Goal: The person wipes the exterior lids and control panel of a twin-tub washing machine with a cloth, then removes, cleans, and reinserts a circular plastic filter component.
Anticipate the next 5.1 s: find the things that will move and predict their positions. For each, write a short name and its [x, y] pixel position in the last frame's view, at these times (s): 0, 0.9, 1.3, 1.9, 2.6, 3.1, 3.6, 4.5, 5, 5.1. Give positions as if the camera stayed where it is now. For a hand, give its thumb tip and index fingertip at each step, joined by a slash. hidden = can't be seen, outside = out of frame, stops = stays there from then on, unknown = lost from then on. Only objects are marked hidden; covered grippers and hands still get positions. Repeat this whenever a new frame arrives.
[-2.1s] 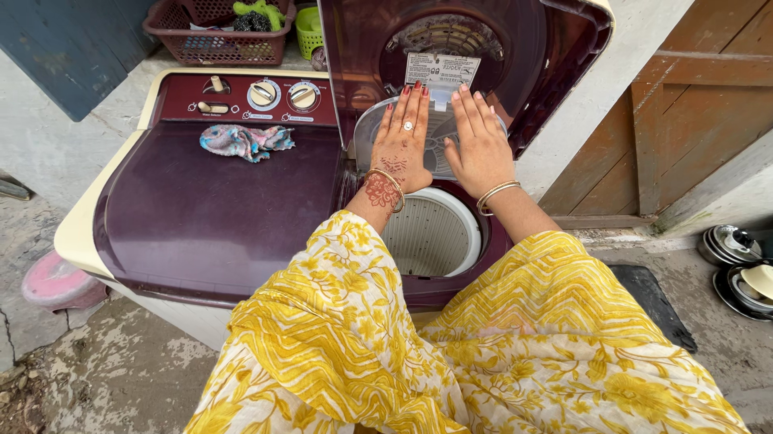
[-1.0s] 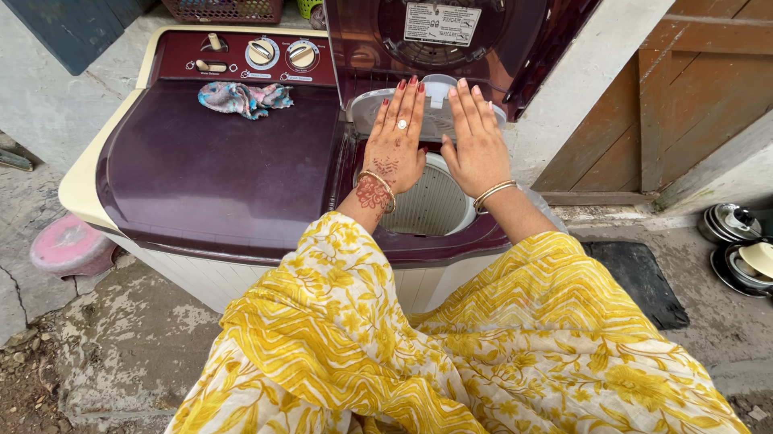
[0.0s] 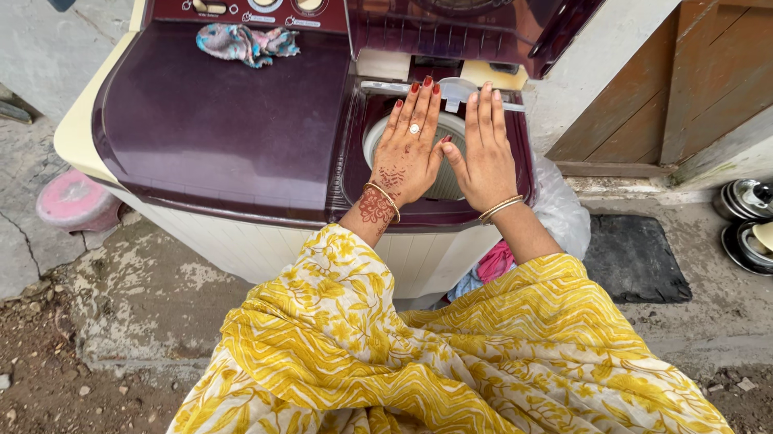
translucent plastic inner spin-tub cover: [444, 95] [442, 129] [442, 146] [444, 152] stops
left hand: [444, 141]/[435, 88] [435, 196]/[432, 148] [432, 225]/[431, 176] [438, 235]/[432, 191] [445, 234]/[439, 193] [444, 233]/[438, 195] [444, 237]/[440, 198] [448, 236]/[439, 191] [440, 220]/[428, 177] [441, 221]/[429, 178]
right hand: [442, 144]/[476, 94] [452, 194]/[474, 153] [450, 220]/[471, 181] [454, 242]/[470, 211] [455, 236]/[459, 210] [454, 237]/[458, 212] [455, 239]/[459, 214] [459, 241]/[459, 215] stops

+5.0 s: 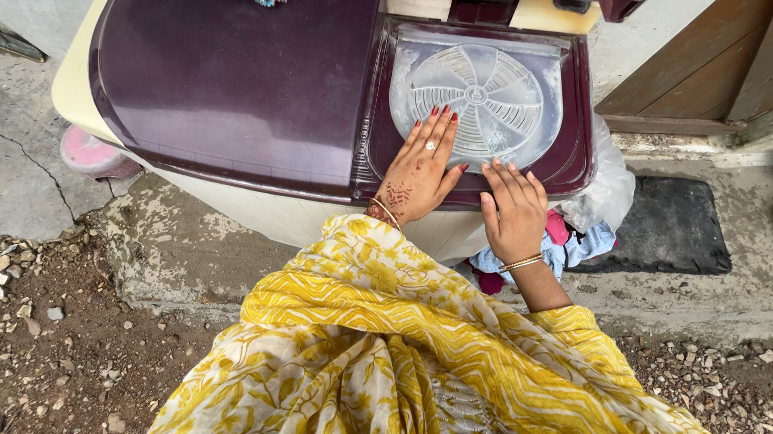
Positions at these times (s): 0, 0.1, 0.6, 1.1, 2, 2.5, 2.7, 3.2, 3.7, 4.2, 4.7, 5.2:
maroon outer spin-tub lid: [507, 6] [507, 6] [507, 6] [507, 6] [507, 6] outside outside outside outside outside outside outside
left hand: [463, 167]/[453, 117] [463, 168]/[453, 119] [468, 156]/[456, 100] outside outside outside outside outside outside outside outside outside
right hand: [485, 194]/[487, 165] [484, 194]/[487, 165] [496, 176]/[502, 145] [584, 3]/outside outside outside outside outside outside outside outside outside

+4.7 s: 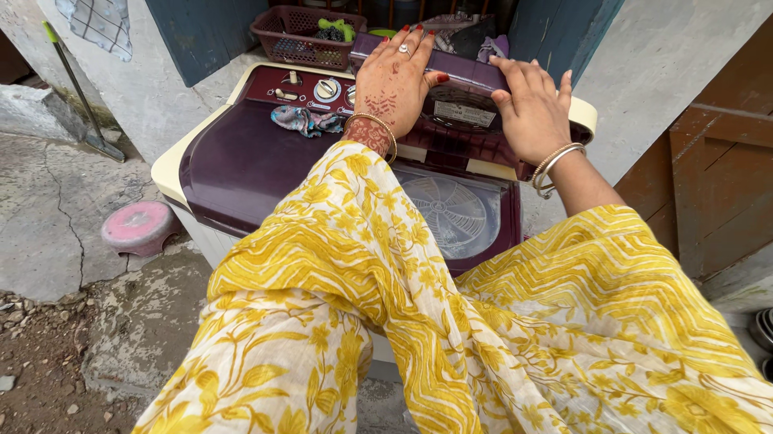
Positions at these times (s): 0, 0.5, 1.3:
left hand: [446, 73]/[427, 32] [447, 76]/[430, 30] [446, 87]/[446, 44]

